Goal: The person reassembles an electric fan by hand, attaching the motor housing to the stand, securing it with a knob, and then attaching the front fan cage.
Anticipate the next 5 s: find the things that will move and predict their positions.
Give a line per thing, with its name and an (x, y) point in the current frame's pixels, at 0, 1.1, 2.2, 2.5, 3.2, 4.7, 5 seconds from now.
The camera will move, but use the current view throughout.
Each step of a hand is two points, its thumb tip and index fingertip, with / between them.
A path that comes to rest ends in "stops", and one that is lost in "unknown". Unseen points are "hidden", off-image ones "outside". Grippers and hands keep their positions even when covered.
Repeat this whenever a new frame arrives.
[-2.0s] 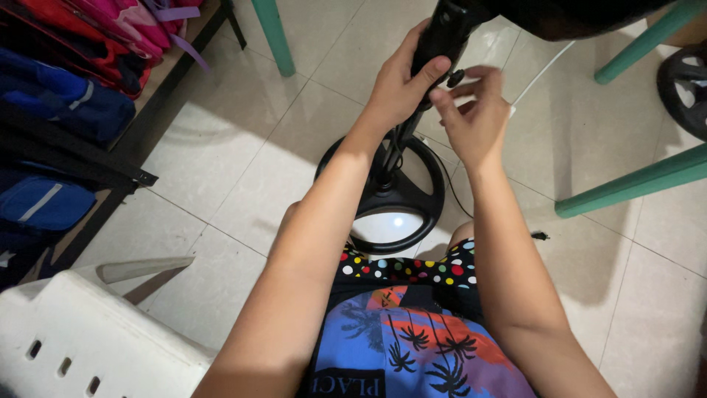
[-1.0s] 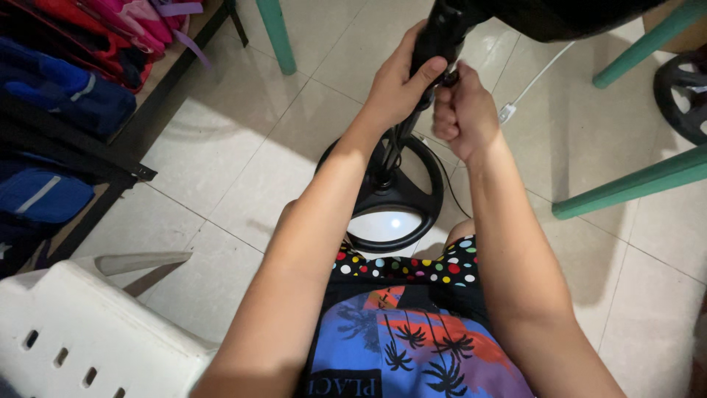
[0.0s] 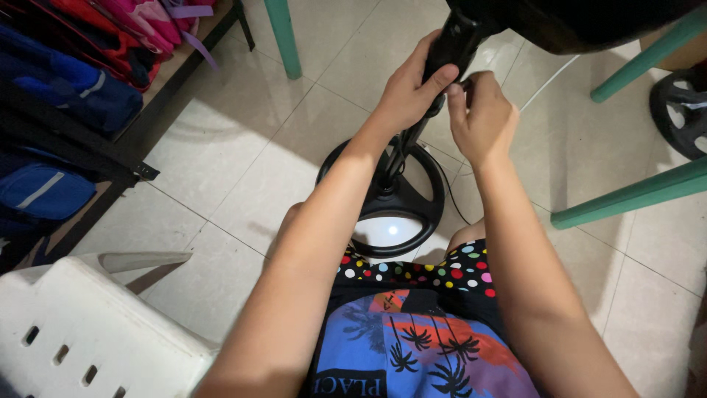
black fan stand with motor housing: (451, 52) (448, 49) (448, 49) (449, 46) (451, 45) (466, 72) (466, 72)
left hand: (455, 71)/(441, 29) (454, 70)/(440, 29) (452, 70)/(440, 31) (455, 69)/(444, 29) (452, 69)/(439, 30) outside outside
right hand: (457, 84)/(469, 90) (453, 87)/(468, 91) (466, 68)/(459, 98) (462, 88)/(469, 89) (449, 83)/(466, 85) outside outside

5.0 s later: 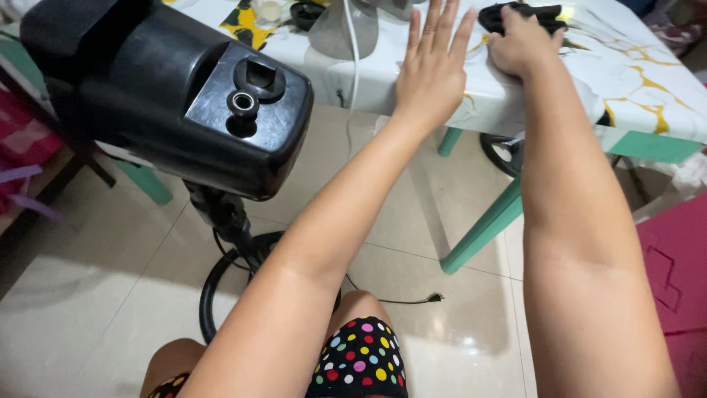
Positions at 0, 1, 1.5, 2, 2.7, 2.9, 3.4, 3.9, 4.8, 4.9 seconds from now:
black fan stand with motor housing: (215, 205) (215, 205) (239, 173) (250, 162) (243, 163) (246, 163) (244, 163) (255, 157) (250, 162) (250, 161)
black cloth: (519, 17) (266, 195) (272, 212) (280, 220) (268, 202) (268, 204) (274, 215) (273, 224) (270, 208) (271, 206)
left hand: (450, 62)/(469, 9) (241, 206)/(233, 190) (269, 178)/(254, 149) (275, 163)/(256, 141) (262, 168)/(251, 143) (262, 169)/(250, 144) (260, 171)/(249, 145) (270, 168)/(253, 142) (259, 174)/(247, 146) (257, 173)/(246, 146)
right hand: (489, 37)/(502, 10) (273, 200)/(277, 191) (269, 193)/(286, 179) (287, 163)/(282, 168) (281, 200)/(284, 182) (269, 197)/(279, 175) (264, 183)/(287, 180) (285, 171)/(278, 183) (270, 199)/(279, 180) (270, 197)/(277, 178)

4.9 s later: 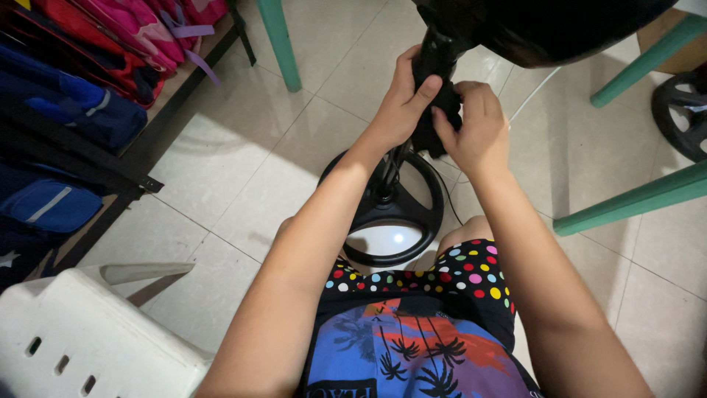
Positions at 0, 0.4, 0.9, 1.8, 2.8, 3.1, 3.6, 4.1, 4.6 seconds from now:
black fan stand with motor housing: (435, 62) (435, 63) (427, 70) (428, 76) (432, 46) (457, 37) (504, 73) stops
black cloth: (437, 122) (430, 137) (413, 137) (422, 129) (454, 85) (461, 79) (530, 31) outside outside
left hand: (435, 80)/(422, 46) (439, 90)/(422, 46) (432, 94)/(416, 47) (434, 109)/(414, 51) (445, 77)/(416, 30) (460, 67)/(431, 14) (499, 33)/outside outside unknown
right hand: (436, 112)/(457, 92) (436, 107)/(462, 101) (423, 100)/(452, 104) (446, 95)/(441, 113) (464, 68)/(461, 60) (475, 73)/(474, 61) (489, 97)/(491, 82) outside outside

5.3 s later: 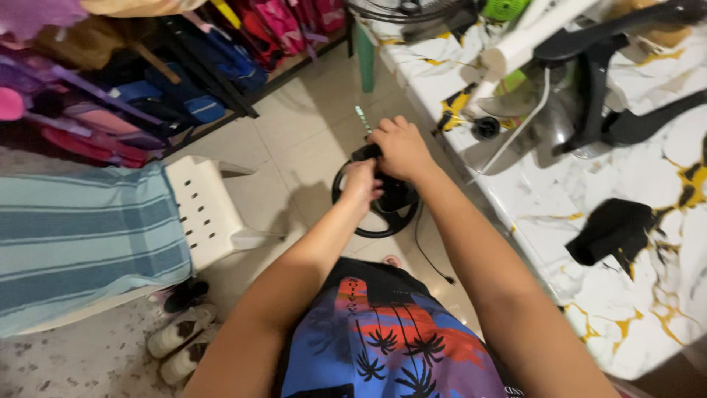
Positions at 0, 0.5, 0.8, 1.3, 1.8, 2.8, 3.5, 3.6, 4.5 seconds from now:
black fan stand with motor housing: (384, 182) (376, 173) (341, 140) (344, 145) (329, 142) (328, 139) (338, 137) stops
left hand: (372, 158)/(365, 157) (368, 131)/(359, 132) (376, 100)/(358, 88) (352, 133)/(351, 111) (313, 154)/(323, 130) (318, 146)/(324, 122) (331, 129)/(331, 121) (327, 132)/(327, 124) (311, 194)/(299, 166)
right hand: (384, 162)/(374, 144) (373, 147)/(379, 130) (372, 122)/(373, 114) (341, 166)/(371, 110) (316, 186)/(340, 133) (328, 144)/(336, 114) (338, 154)/(342, 120) (337, 160)/(338, 123) (335, 198)/(346, 178)

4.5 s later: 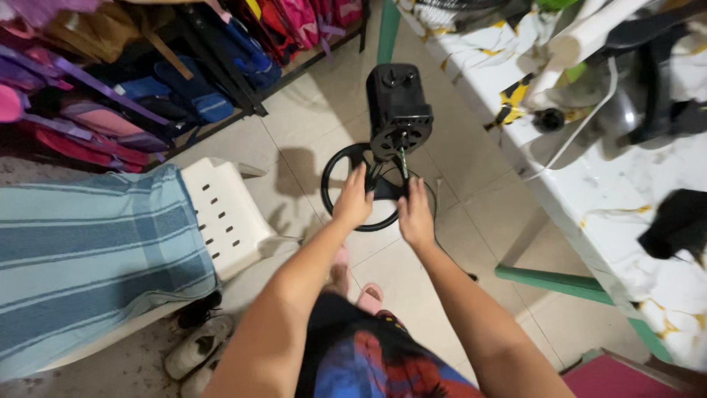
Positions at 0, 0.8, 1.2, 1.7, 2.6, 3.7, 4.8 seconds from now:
black fan stand with motor housing: (391, 135) (391, 135) (391, 135) (391, 135) (391, 135) (404, 140) (353, 31)
black power cord: (434, 210) (434, 210) (371, 207) (384, 195) (420, 121) (306, 101) (306, 101)
left hand: (370, 192)/(360, 162) (377, 204)/(377, 191) (364, 187)/(360, 181) (378, 198)/(387, 188) (386, 102)/(393, 97) (422, 130)/(419, 123) (380, 30)/(376, 12)
right hand: (400, 198)/(413, 176) (368, 221)/(377, 200) (367, 223)/(374, 216) (384, 202)/(384, 191) (458, 154)/(461, 153) (428, 123)/(447, 120) (388, 7)/(382, 11)

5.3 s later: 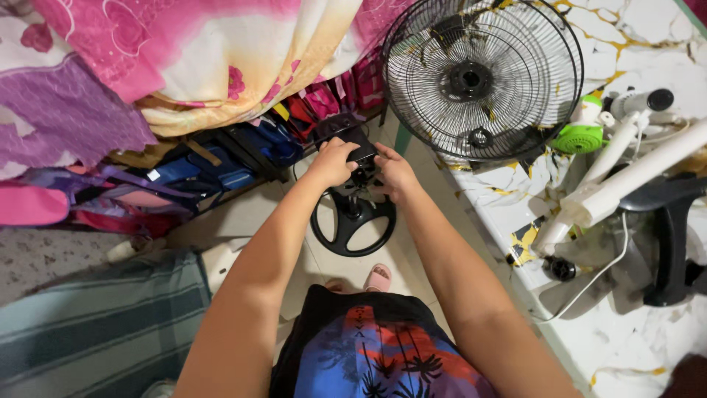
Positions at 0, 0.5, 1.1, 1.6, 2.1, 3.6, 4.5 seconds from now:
black fan stand with motor housing: (351, 168) (369, 175) stops
white plastic tube: (638, 175) (638, 175) (638, 175) (638, 175) (638, 175) (652, 172) outside
left hand: (356, 169)/(357, 148) (456, 200)/(461, 171) (574, 275)/(587, 266) (614, 246)/(597, 258) (565, 241)/(561, 238) (543, 249)/(542, 232) (698, 332)/outside
right hand: (377, 159)/(377, 146) (453, 194)/(462, 176) (586, 271)/(594, 263) (637, 259)/(621, 257) (592, 238)/(588, 237) (558, 230)/(578, 210) outside

